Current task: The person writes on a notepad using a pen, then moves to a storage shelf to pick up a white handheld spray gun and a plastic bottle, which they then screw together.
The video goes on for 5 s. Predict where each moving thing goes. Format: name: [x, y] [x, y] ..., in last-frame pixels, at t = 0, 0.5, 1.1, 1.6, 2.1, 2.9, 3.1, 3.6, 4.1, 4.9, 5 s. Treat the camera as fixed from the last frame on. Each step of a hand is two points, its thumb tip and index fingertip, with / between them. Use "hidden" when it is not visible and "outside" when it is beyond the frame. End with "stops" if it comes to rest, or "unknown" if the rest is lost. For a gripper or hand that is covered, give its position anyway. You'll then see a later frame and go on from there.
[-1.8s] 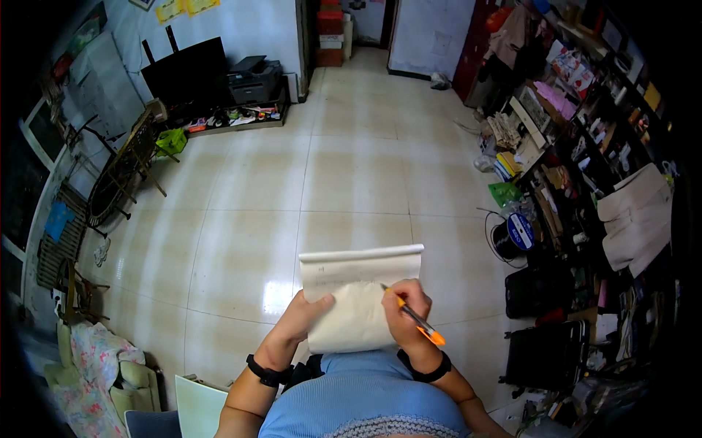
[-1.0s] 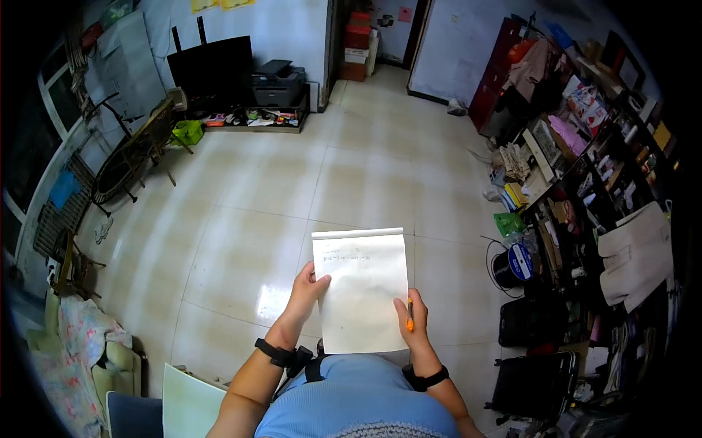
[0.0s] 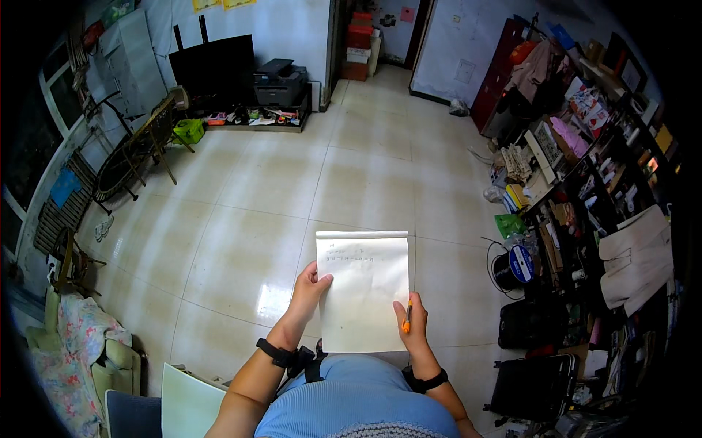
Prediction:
white paper notepad: [363, 290] [362, 292] [357, 292] [361, 293] [360, 293] [359, 293] [359, 293] [360, 293] [357, 285] [377, 261] [375, 260]
orange and black pen: [408, 318] [406, 321] [401, 323] [404, 323] [403, 322] [402, 323] [401, 323] [398, 326] [398, 320] [371, 305] [392, 294]
right hand: [394, 303]/[406, 297] [395, 302]/[407, 298] [391, 305]/[404, 301] [394, 306]/[405, 300] [393, 305]/[404, 300] [392, 305]/[403, 300] [392, 305]/[403, 300] [393, 306]/[405, 294] [398, 299]/[413, 285] [367, 286]/[377, 269] [390, 277]/[405, 259]

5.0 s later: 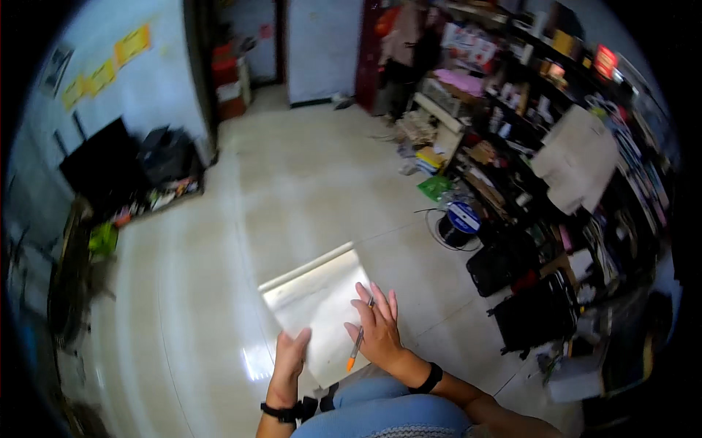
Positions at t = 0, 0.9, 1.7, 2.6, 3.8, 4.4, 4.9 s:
white paper notepad: [326, 311] [467, 219] [446, 141] [474, 124] [511, 123] [514, 139] [516, 141]
orange and black pen: [359, 341] [483, 280] [464, 206] [480, 166] [511, 162] [524, 171] [514, 178]
left hand: [309, 330]/[309, 320] [429, 237]/[428, 230] [423, 166]/[424, 166] [454, 136]/[453, 135] [489, 139]/[489, 145] [484, 141]/[483, 147] [475, 140]/[475, 146]
right hand: [348, 325]/[354, 304] [475, 260]/[476, 259] [456, 189]/[455, 193] [479, 155]/[475, 159] [515, 160]/[512, 161] [522, 167]/[523, 170] [515, 181]/[520, 182]

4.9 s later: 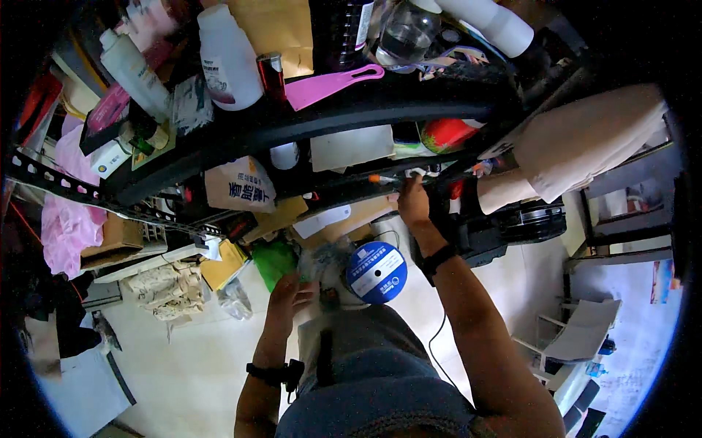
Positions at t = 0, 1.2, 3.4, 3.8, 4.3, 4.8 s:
left hand: [294, 285]/[296, 274] [285, 273]/[291, 268] [294, 253]/[330, 239] [244, 280]/[253, 275] [276, 231]/[285, 228] [320, 265]/[326, 259]
right hand: [403, 189]/[410, 178] [366, 173]/[369, 164] [325, 291]/[305, 266] [429, 262]/[431, 257] [453, 286]/[454, 285] [474, 315]/[475, 311]

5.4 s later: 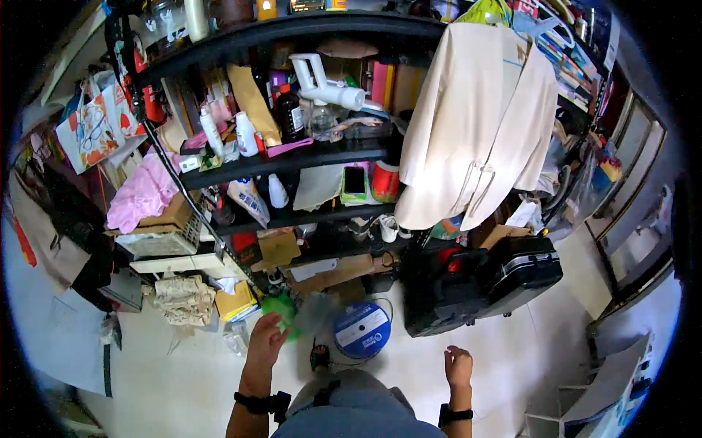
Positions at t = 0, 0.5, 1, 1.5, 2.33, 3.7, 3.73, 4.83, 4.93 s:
white spray gun with clear bottle: [321, 92] [321, 92] [321, 92] [321, 92] [338, 85] [351, 164] [351, 174] [480, 328] [486, 346]
left hand: [279, 331]/[274, 315] [272, 321]/[275, 311] [281, 287]/[283, 282] [240, 290]/[245, 287] [231, 298]/[236, 296] [277, 278]/[275, 270] [282, 277]/[280, 267] [373, 350]/[383, 325] [390, 367]/[404, 335]
right hand: [447, 353]/[449, 349] [442, 359]/[445, 353] [427, 328]/[432, 316] [350, 119]/[351, 88] [358, 106]/[365, 86] [379, 191]/[383, 161] [378, 205]/[381, 174] [463, 365]/[490, 350] [466, 381]/[492, 367]

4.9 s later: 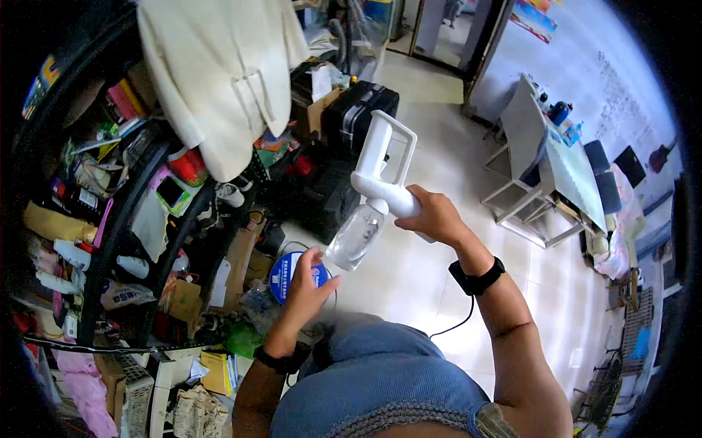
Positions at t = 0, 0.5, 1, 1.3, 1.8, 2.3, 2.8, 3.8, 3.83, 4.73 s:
white spray gun with clear bottle: [380, 186] [464, 240] [524, 262] [554, 253] [573, 241] [585, 211] [582, 188] stops
left hand: [336, 280]/[315, 249] [434, 288]/[428, 253] [497, 289]/[501, 262] [530, 272]/[535, 242] [558, 255]/[562, 244] [576, 227]/[578, 213] [575, 201]/[577, 193] [569, 197]/[568, 188] stops
right hand: [399, 224]/[406, 195] [467, 275]/[478, 257] [523, 296]/[537, 280] [547, 270]/[556, 271] [576, 256]/[584, 248] [588, 228]/[593, 222] [582, 202]/[588, 199] [578, 198]/[581, 192] [578, 197]/[581, 192] [590, 178]/[589, 167]

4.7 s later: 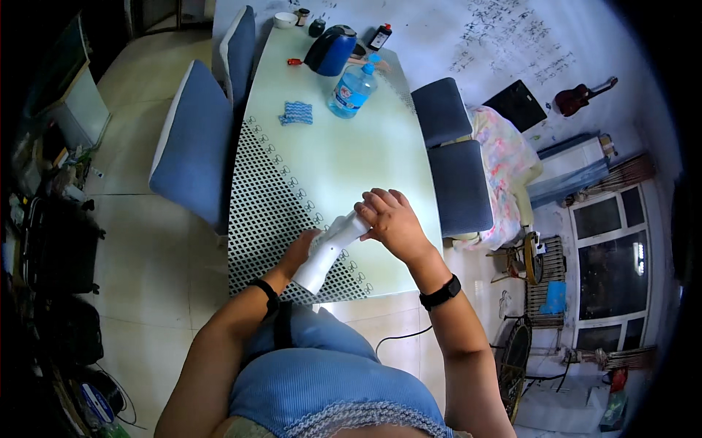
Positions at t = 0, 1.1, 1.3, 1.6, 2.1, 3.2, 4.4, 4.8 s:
white spray gun with clear bottle: [330, 246] [341, 229] [356, 231] [387, 263] [443, 375] outside outside outside
left hand: [322, 247]/[320, 234] [318, 267]/[320, 237] [330, 266]/[330, 245] [350, 228]/[359, 251] [384, 282]/[376, 291] [421, 348]/[411, 349] outside outside
right hand: [365, 235]/[359, 207] [369, 255]/[369, 231] [372, 252]/[373, 241] [381, 290]/[391, 280] [428, 380]/[430, 382] outside outside outside

